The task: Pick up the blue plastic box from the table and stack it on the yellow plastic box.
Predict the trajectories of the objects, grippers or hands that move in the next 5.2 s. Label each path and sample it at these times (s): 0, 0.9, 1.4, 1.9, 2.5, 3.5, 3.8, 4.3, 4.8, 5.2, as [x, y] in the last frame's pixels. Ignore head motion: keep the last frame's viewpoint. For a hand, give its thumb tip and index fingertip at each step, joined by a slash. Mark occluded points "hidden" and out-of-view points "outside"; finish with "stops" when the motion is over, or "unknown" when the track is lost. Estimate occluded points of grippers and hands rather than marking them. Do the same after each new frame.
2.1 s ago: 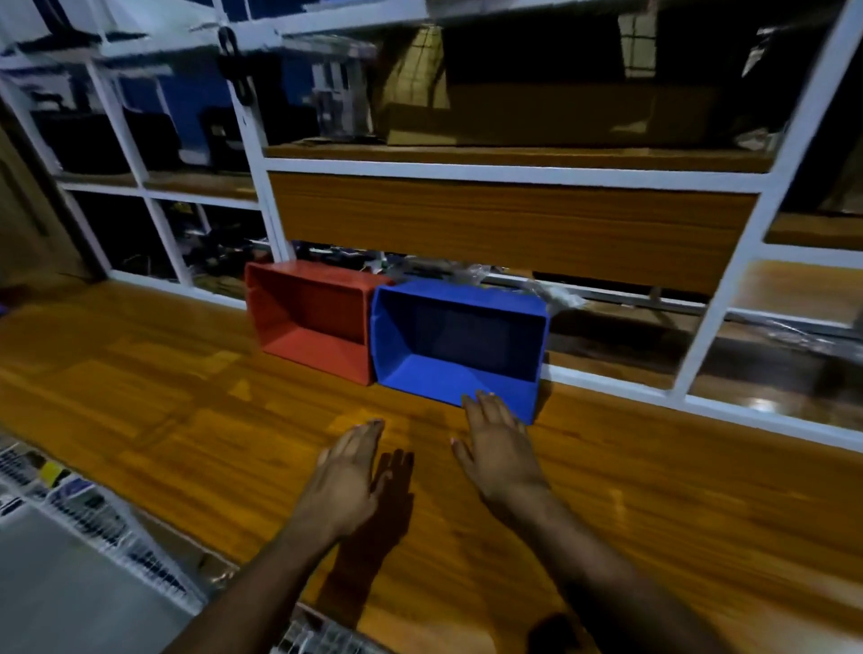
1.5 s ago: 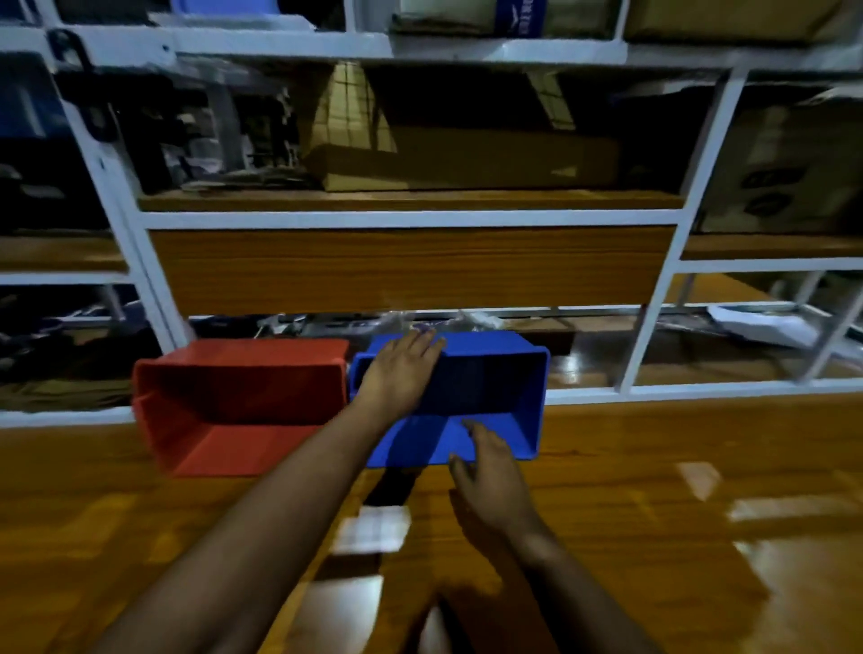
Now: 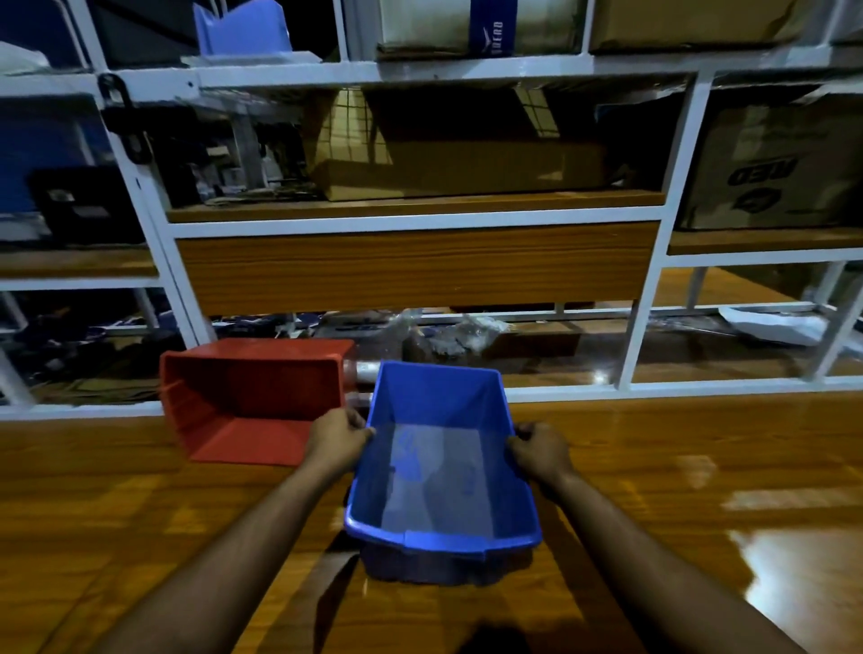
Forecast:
blue plastic box: [442, 465] [446, 483] [596, 543] outside hidden outside outside outside outside outside
left hand: [371, 435]/[364, 440] [373, 447]/[375, 454] [519, 471]/[526, 477] outside outside outside outside outside outside outside
right hand: [512, 442]/[506, 453] [516, 454]/[509, 454] [707, 555]/[692, 543] outside unknown

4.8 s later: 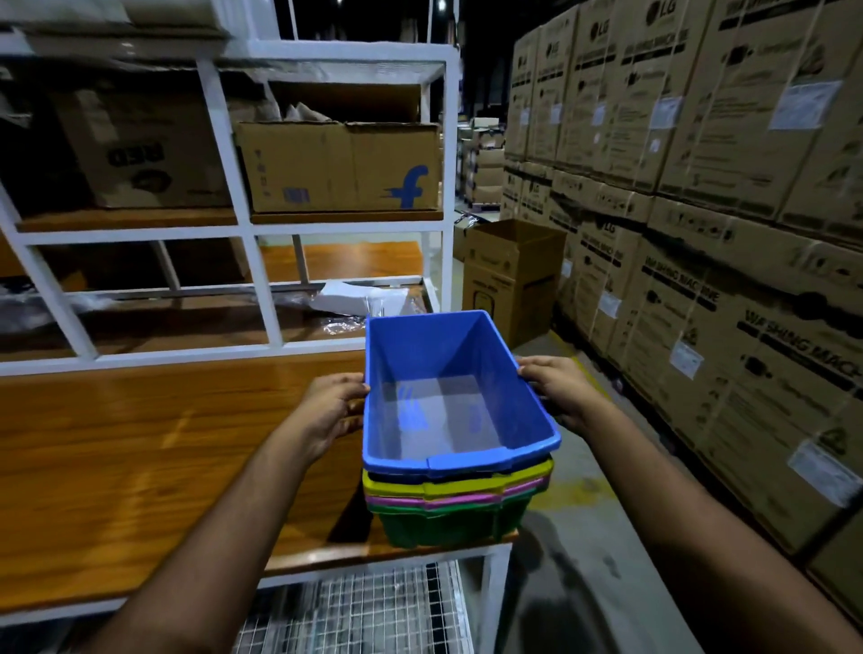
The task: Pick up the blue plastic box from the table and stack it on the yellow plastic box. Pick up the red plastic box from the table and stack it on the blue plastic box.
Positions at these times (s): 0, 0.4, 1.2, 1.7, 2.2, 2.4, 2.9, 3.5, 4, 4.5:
blue plastic box: [449, 394] [448, 407] [444, 405] [442, 407] [437, 407] [436, 391] stops
left hand: [367, 391]/[376, 383] [368, 401]/[373, 401] [366, 401]/[375, 401] [362, 403]/[373, 405] [331, 394]/[336, 396] [261, 413]/[259, 405] outside outside outside outside
right hand: [522, 375]/[509, 370] [517, 384]/[510, 381] [518, 379]/[509, 383] [516, 382]/[506, 386] [480, 377]/[480, 352] [383, 387]/[385, 363] outside outside outside outside

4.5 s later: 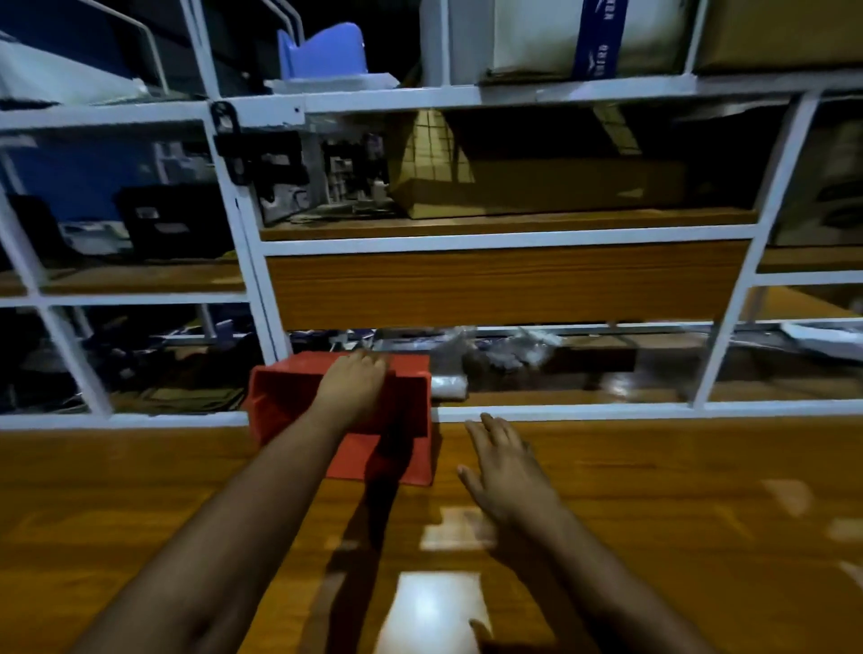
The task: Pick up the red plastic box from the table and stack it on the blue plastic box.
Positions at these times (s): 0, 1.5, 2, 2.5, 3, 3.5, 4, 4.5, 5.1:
red plastic box: [344, 418] [447, 492] [463, 518] [546, 521] outside hidden hidden outside outside
left hand: [372, 385]/[383, 358] [393, 457]/[404, 437] [384, 490]/[400, 482] [454, 485]/[474, 464] outside unknown
right hand: [458, 462]/[470, 416] [524, 482]/[528, 485] [533, 471]/[535, 497] [649, 526]/[633, 507] outside unknown

